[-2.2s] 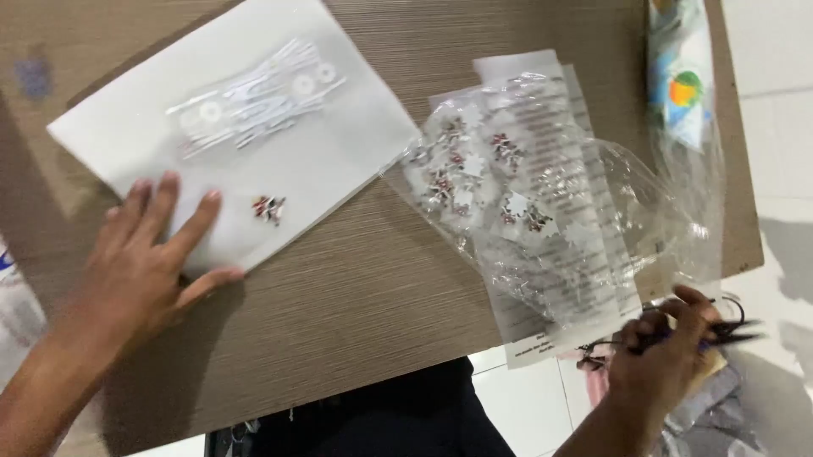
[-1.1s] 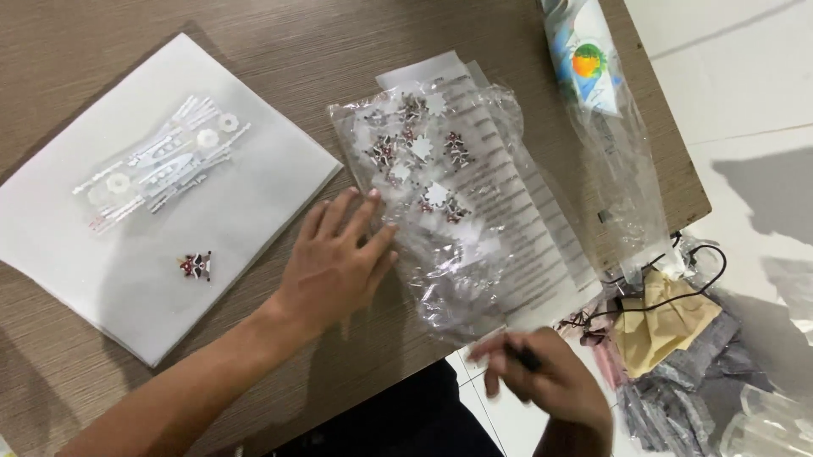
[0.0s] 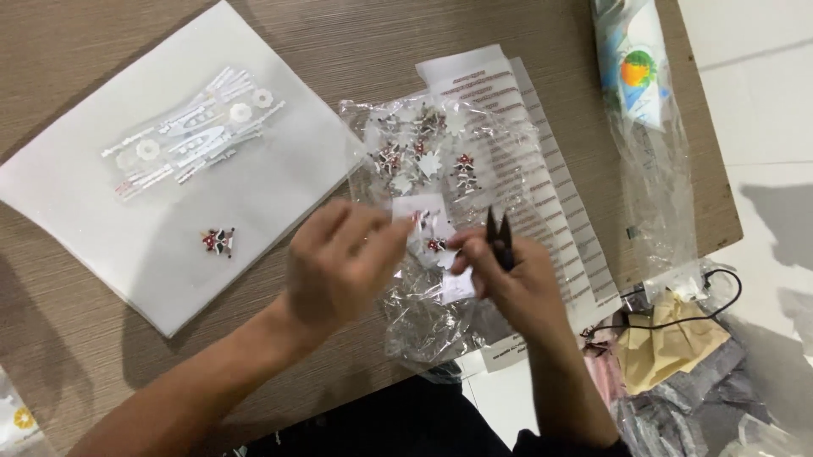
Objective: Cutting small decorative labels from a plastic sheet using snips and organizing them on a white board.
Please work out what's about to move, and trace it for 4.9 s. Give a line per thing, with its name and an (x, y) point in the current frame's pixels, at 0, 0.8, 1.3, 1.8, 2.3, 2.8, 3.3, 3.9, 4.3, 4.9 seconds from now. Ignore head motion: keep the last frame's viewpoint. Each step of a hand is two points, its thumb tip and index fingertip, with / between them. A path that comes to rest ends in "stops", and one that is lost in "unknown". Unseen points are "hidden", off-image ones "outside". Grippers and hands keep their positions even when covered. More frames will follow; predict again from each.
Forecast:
black thread snips with blue handle: (500, 241) (332, 300) (303, 296) (295, 296) (289, 296) (302, 292) (288, 292) (293, 288) (293, 288) (311, 274)
small red and black label on clear film: (434, 244) (284, 271) (281, 284) (281, 287) (283, 287) (281, 288) (278, 291) (281, 292) (287, 295) (291, 298)
left hand: (399, 220)/(407, 227) (271, 288)/(274, 278) (263, 303)/(269, 292) (260, 303)/(267, 300) (261, 303)/(268, 298) (257, 299)/(262, 312) (256, 299)/(257, 318) (258, 301)/(260, 315) (266, 303)/(268, 317) (273, 308)/(274, 318)
right hand: (468, 243)/(453, 243) (335, 272)/(316, 304) (310, 295)/(318, 332) (300, 295)/(307, 333) (294, 296)/(308, 333) (315, 288)/(316, 330) (298, 287)/(305, 337) (296, 289)/(306, 337) (297, 286)/(302, 331) (319, 274)/(319, 327)

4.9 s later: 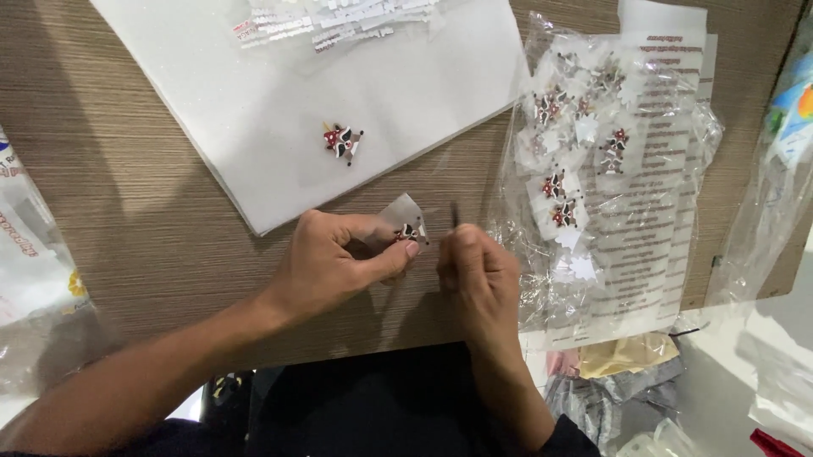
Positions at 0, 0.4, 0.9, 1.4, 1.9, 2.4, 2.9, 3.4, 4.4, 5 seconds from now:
black thread snips with blue handle: (455, 218) (466, 220) (523, 221) (454, 138) (489, 169) (601, 222) (596, 227) (588, 267) (513, 258) (511, 256)
small red and black label on clear film: (408, 234) (409, 239) (409, 246) (386, 163) (345, 139) stops
small red and black label on clear film: (563, 213) (563, 213) hidden hidden hidden (574, 196) (584, 212) (555, 221) (499, 238) (498, 238)
left hand: (415, 248)/(410, 257) (413, 255)/(408, 269) (411, 267)/(406, 276) (420, 361)/(399, 339) (411, 353)/(396, 341) (443, 334)/(462, 307) (506, 274)/(513, 238) (544, 228)/(548, 211) (498, 247)/(498, 243) (500, 249)/(498, 244)
right hand: (470, 223)/(446, 279) (434, 228)/(421, 194) (469, 231)/(493, 157) (398, 135)/(394, 150) (452, 148)/(430, 154) (555, 215)/(604, 176) (559, 197)/(612, 172) (522, 246)/(574, 201) (533, 269)/(508, 300) (530, 265)/(517, 305)

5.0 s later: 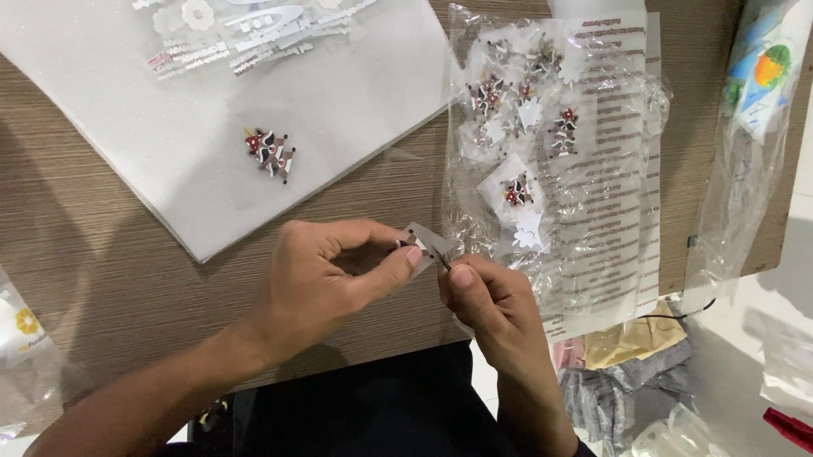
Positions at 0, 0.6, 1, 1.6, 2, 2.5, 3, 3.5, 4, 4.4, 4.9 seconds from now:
small red and black label on clear film: (415, 245) (416, 247) (419, 251) (419, 250) (421, 251) (423, 257) (424, 260) (424, 261) (423, 265) (425, 268) (424, 274)
left hand: (419, 256)/(422, 251) (419, 256)/(421, 253) (422, 261)/(425, 260) (422, 261)/(427, 257) (423, 265)/(428, 258) (426, 268)/(430, 264) (425, 267)/(429, 260) (426, 270)/(430, 262) (426, 272)/(432, 268) (429, 279)/(431, 272) (430, 282)/(433, 276)

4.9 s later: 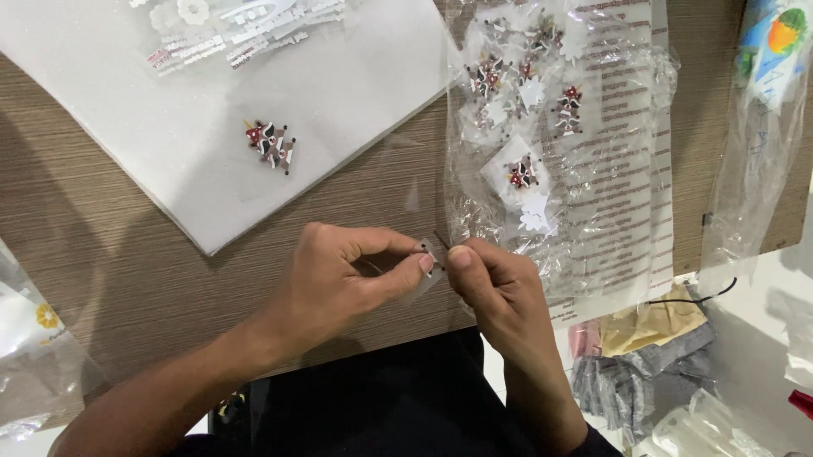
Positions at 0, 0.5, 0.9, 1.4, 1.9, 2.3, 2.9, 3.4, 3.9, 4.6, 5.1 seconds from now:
black thread snips with blue handle: (443, 244) (563, 211) (543, 207) (533, 278) (537, 259) (491, 252) (484, 251) (481, 251) (478, 250) (474, 249) (472, 244)
small red and black label on clear film: (424, 259) (292, 145) stops
small red and black label on clear film: (522, 173) (522, 173) (530, 179) (493, 230) (467, 241) (469, 236) (470, 236) (471, 241) (471, 241) (479, 245) (487, 248)
left hand: (430, 266)/(434, 260) (292, 161)/(285, 138) (318, 145)/(285, 97) (472, 239)/(484, 217) (465, 248)/(477, 231) (458, 249)/(466, 227) (458, 242)/(466, 233) (458, 250)/(467, 240) (462, 250)/(469, 236) (466, 254)/(472, 243) (468, 251)/(476, 240)
right hand: (456, 252)/(466, 295) (527, 208)/(552, 177) (508, 200)/(538, 167) (464, 273)/(528, 206) (494, 248)/(483, 241) (509, 259)/(490, 292) (498, 258)/(499, 295) (494, 255)/(493, 292) (493, 256)/(491, 294) (490, 253)/(487, 290) (487, 251)/(484, 286)

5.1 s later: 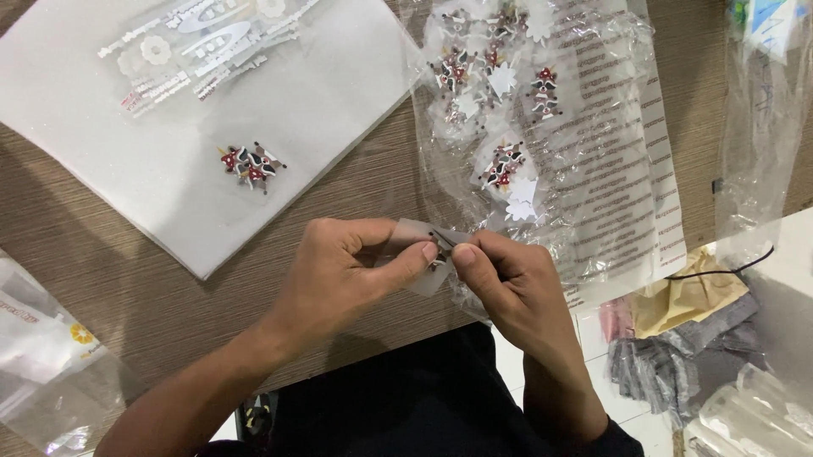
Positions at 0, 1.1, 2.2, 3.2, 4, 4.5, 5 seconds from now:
black thread snips with blue handle: (447, 244) (454, 247) (597, 215) (528, 197) (510, 259) (480, 240) (446, 246)
small red and black label on clear film: (433, 251) (429, 253) (335, 205) hidden hidden hidden hidden
small red and black label on clear film: hidden hidden hidden (501, 170) (427, 255) (414, 230) (417, 232)
left hand: (434, 253)/(444, 240) (423, 255)/(434, 242) (332, 216)/(339, 181) (370, 202)/(343, 137) (428, 268)/(428, 273) (413, 243)/(417, 240) (413, 248)/(416, 241)
right hand: (460, 249)/(465, 284) (480, 254)/(474, 294) (560, 195)/(544, 195) (488, 205)/(519, 159) (452, 255)/(451, 227) (490, 236)/(467, 261) (463, 244)/(458, 292)

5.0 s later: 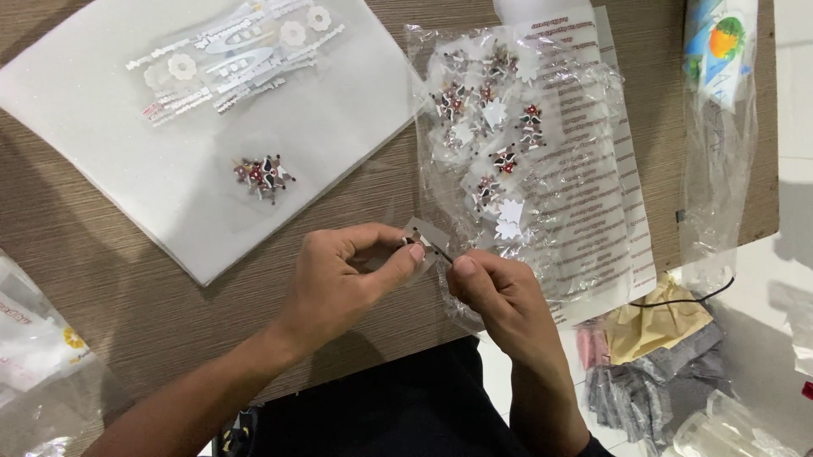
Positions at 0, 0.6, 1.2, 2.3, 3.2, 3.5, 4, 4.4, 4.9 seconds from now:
black thread snips with blue handle: (445, 256) (442, 252) (438, 248) (431, 241) (523, 251) (512, 219) (511, 201) (485, 270) (482, 250)
small red and black label on clear film: (420, 241) (418, 241) (417, 240) (419, 240) (394, 235) (294, 172) stops
small red and black label on clear film: (504, 160) (504, 160) (504, 160) (504, 160) (504, 160) (504, 160) (503, 170) (464, 226) (426, 264)
left hand: (417, 255)/(419, 250) (420, 248)/(422, 243) (419, 249)/(420, 247) (425, 249)/(427, 245) (380, 245)/(388, 236) (294, 181)/(283, 168) (365, 197)/(346, 145) (443, 246)/(452, 212) (422, 256)/(425, 235)
right hand: (461, 255)/(454, 300) (456, 256)/(453, 300) (452, 250)/(446, 294) (444, 244)/(438, 286) (471, 240)/(480, 240) (477, 226)/(512, 186) (476, 206)/(516, 169) (432, 264)/(472, 215) (432, 246)/(432, 247)

